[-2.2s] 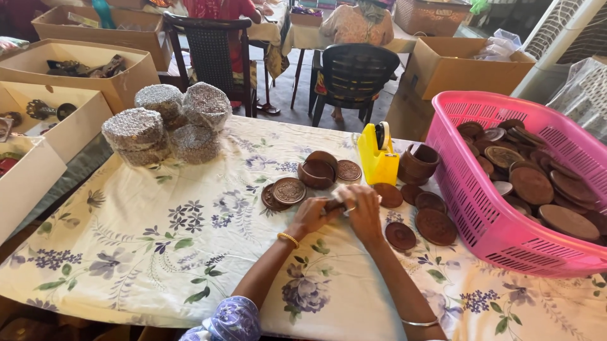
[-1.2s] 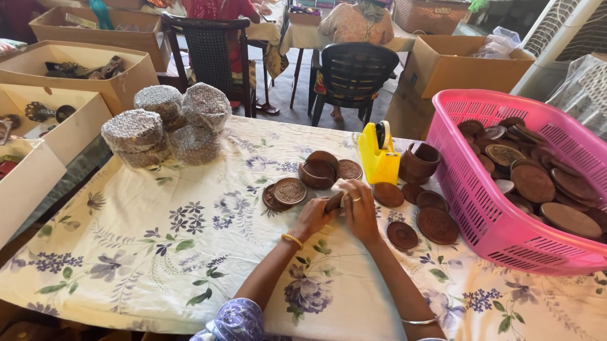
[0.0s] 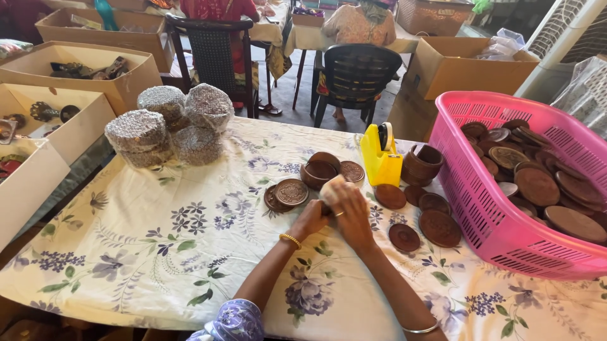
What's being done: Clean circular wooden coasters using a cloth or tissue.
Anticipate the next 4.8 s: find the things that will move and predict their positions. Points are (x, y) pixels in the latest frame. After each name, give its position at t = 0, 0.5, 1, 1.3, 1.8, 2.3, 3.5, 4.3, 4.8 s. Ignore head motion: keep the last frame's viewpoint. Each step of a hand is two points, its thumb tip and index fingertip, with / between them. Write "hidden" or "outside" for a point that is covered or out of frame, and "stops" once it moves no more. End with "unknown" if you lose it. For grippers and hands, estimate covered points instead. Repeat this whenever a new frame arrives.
round dark wooden coaster: (327, 207) (338, 200) (330, 208) (340, 202) (329, 186) stops
folded stained white cloth: (331, 189) (347, 190) (327, 198) (350, 192) (326, 189) (328, 198) (330, 188) (320, 197) (316, 205)
left hand: (330, 216)/(333, 214) (342, 214)/(333, 212) (331, 213)/(332, 213) (345, 216)/(338, 213) (314, 186)/(333, 186) (301, 183)/(333, 186) (311, 188)/(334, 192) (302, 184)/(329, 188) (295, 183)/(325, 190)
right hand: (338, 205)/(332, 188) (354, 193)/(351, 185) (332, 212)/(322, 197) (354, 196)/(353, 184) (328, 210)/(330, 188) (314, 219)/(329, 187) (325, 217)/(323, 207) (313, 226)/(318, 195) (321, 224)/(314, 198)

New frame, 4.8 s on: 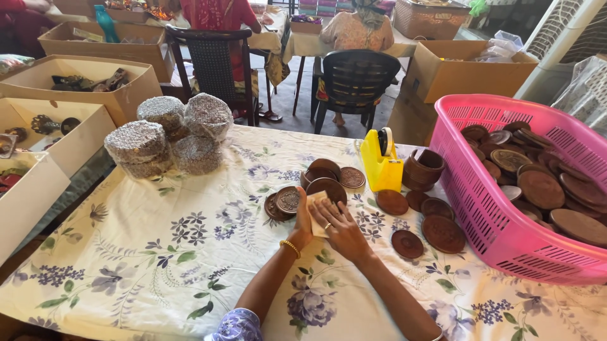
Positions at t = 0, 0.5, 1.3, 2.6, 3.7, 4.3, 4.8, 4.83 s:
round dark wooden coaster: (328, 195) (330, 199) (332, 200) (325, 205) (324, 201) (320, 209) (322, 204) (320, 202)
folded stained white cloth: (318, 210) (355, 206) (374, 193) (328, 205) (321, 206) (325, 200) (329, 206) (324, 209)
left hand: (296, 189)/(326, 195) (305, 186)/(337, 189) (312, 187)/(340, 190) (314, 196)/(332, 198) (303, 192)/(327, 193) (300, 193)/(330, 198) (295, 191)/(326, 194) (295, 191)/(326, 194)
right hand: (323, 230)/(315, 203) (367, 194)/(364, 197) (376, 192)/(386, 194) (317, 232)/(327, 197) (312, 234)/(319, 197) (312, 227)/(321, 192) (317, 226)/(332, 192) (315, 230)/(327, 196)

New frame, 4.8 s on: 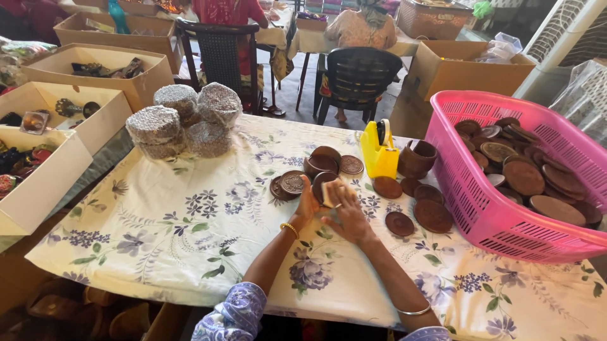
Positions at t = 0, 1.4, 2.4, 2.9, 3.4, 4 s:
round dark wooden coaster: (325, 188) (332, 199) (337, 197) (336, 196) (332, 199) (332, 203)
folded stained white cloth: (330, 193) (340, 183) (354, 191) (351, 181) (330, 191) (337, 192)
left hand: (302, 177)/(332, 181) (341, 212)/(337, 200) (338, 206)/(328, 187) (335, 203)/(334, 194) (325, 206)/(328, 204) (333, 210)/(331, 208)
right hand: (320, 214)/(333, 181) (337, 192)/(333, 179) (351, 192)/(351, 184) (350, 192)/(346, 178) (331, 209)/(325, 189) (343, 199)/(336, 187)

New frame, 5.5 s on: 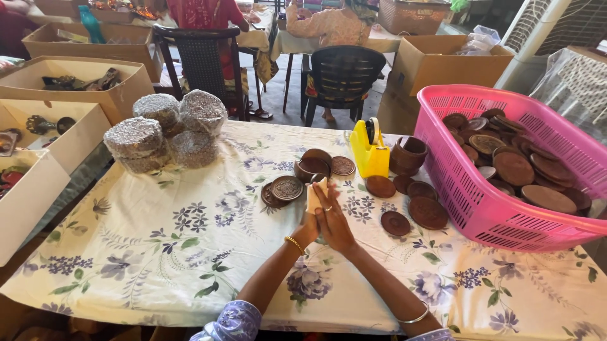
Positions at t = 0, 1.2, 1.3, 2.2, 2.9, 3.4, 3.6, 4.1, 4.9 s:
round dark wooden coaster: (319, 188) (322, 202) (327, 203) (314, 192) (320, 199) (335, 201) (328, 210) (340, 213) (342, 209)
folded stained white cloth: (317, 196) (324, 197) (331, 190) (315, 201) (327, 194) (312, 211) (322, 202) (351, 195) (356, 198)
left hand: (314, 191)/(329, 184) (308, 188)/(338, 191) (315, 188)/(338, 197) (292, 186)/(324, 189) (323, 194)/(330, 188) (335, 224)/(337, 215) (326, 223)/(333, 215) (345, 222)/(336, 218) (347, 223)/(338, 219)
right hand: (318, 208)/(317, 184) (318, 216)/(312, 193) (323, 212)/(327, 181) (318, 213)/(308, 192) (327, 204)/(323, 196) (312, 219)/(306, 205) (324, 203)/(319, 192) (356, 191)/(355, 188) (362, 191)/(355, 202)

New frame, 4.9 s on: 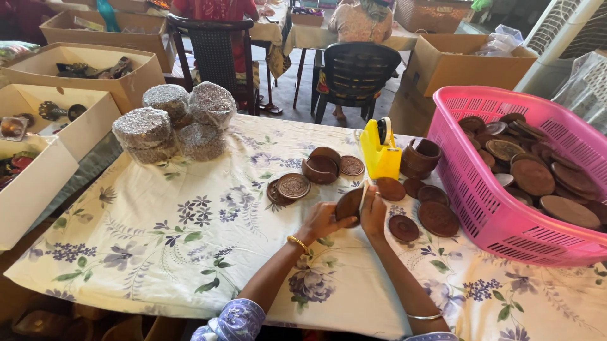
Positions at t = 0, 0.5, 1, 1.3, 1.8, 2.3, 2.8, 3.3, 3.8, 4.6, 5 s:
round dark wooden coaster: (350, 207) (338, 209) (347, 211) (339, 214) (323, 185) (316, 168) (316, 162) (318, 161) (320, 161) stops
folded stained white cloth: (364, 196) (338, 200) (356, 198) (338, 198) (333, 211) (318, 217) stops
left hand: (354, 220)/(346, 216) (345, 215)/(341, 215) (350, 218)/(344, 217) (347, 221)/(344, 211) (327, 184)/(323, 181) (318, 170)/(322, 158) (327, 174)/(324, 162) (326, 159)/(316, 148) (336, 168)/(308, 150) (336, 164)/(307, 143) (340, 173)/(313, 145)
right hand: (371, 189)/(363, 199) (339, 198)/(339, 189) (360, 189)/(358, 196) (341, 198)/(339, 190) (337, 201)/(338, 203) (316, 213)/(323, 206) stops

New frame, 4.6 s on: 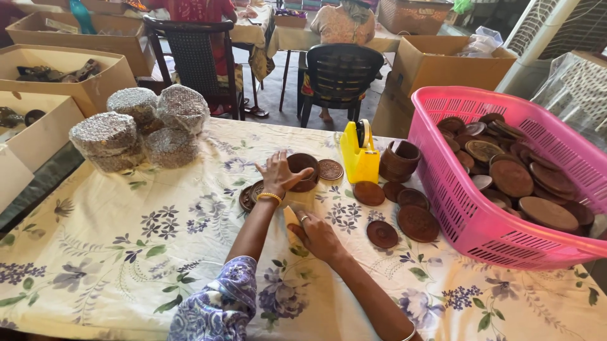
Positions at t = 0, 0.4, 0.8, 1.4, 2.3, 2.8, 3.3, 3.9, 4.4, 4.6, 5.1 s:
round dark wooden coaster: (300, 166) (301, 166) (303, 163) (310, 145) (479, 180) stops
folded stained white cloth: (293, 224) (291, 225) (294, 221) (293, 221) (310, 217) (335, 205) (336, 207) (291, 207) (289, 208) (301, 197) (307, 202)
round carved wooden coaster: (260, 191) (260, 191) (260, 191) (260, 191) (260, 191) (265, 197) (252, 174) (296, 197) (294, 203) stops
left hand: (313, 171)/(283, 149) (317, 180)/(290, 152) (320, 176)/(294, 148) (328, 158)/(300, 124) (378, 155)/(377, 139) (275, 217)/(267, 180) (250, 174)/(259, 180) (274, 192)/(305, 195) (273, 192)/(304, 202) (302, 212)/(306, 200) (306, 222)/(301, 194)
right hand: (289, 225)/(296, 215) (289, 225)/(296, 217) (289, 226)/(296, 216) (289, 225)/(295, 217) (304, 220)/(309, 216) (331, 206)/(343, 199) (334, 208)/(342, 195) (295, 225)/(289, 202) (288, 233)/(283, 204) (297, 219)/(300, 188) (313, 211)/(308, 190)

